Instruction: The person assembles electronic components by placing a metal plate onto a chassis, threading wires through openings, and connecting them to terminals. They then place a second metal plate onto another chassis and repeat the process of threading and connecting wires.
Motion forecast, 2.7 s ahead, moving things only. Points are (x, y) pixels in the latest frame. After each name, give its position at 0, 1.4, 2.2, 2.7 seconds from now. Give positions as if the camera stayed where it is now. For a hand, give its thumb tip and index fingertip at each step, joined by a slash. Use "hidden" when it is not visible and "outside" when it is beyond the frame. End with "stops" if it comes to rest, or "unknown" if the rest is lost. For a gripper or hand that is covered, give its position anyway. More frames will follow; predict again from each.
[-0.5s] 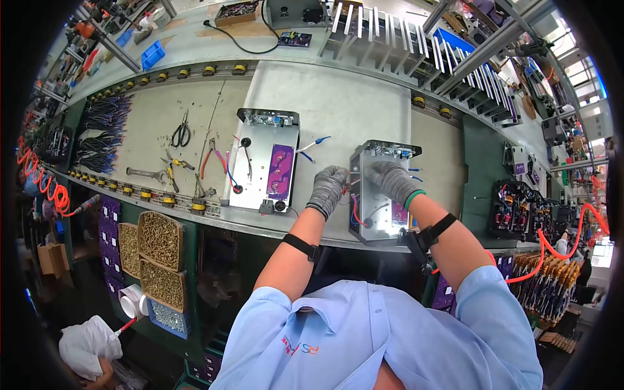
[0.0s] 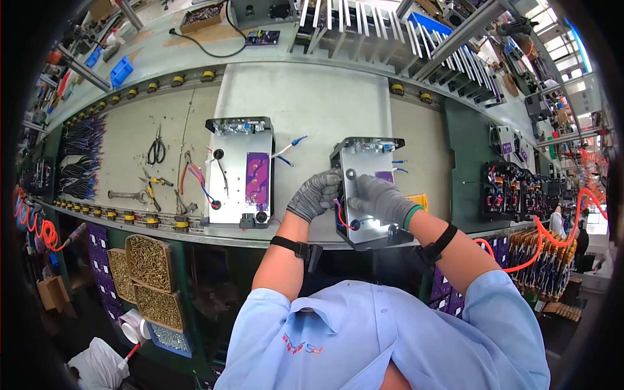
thin red and white wire bundle: (341, 189) (329, 188) (343, 188) (344, 174)
right hand: (353, 201)/(364, 191) (355, 206)/(363, 193) (355, 206)/(362, 191) (346, 178)/(361, 177)

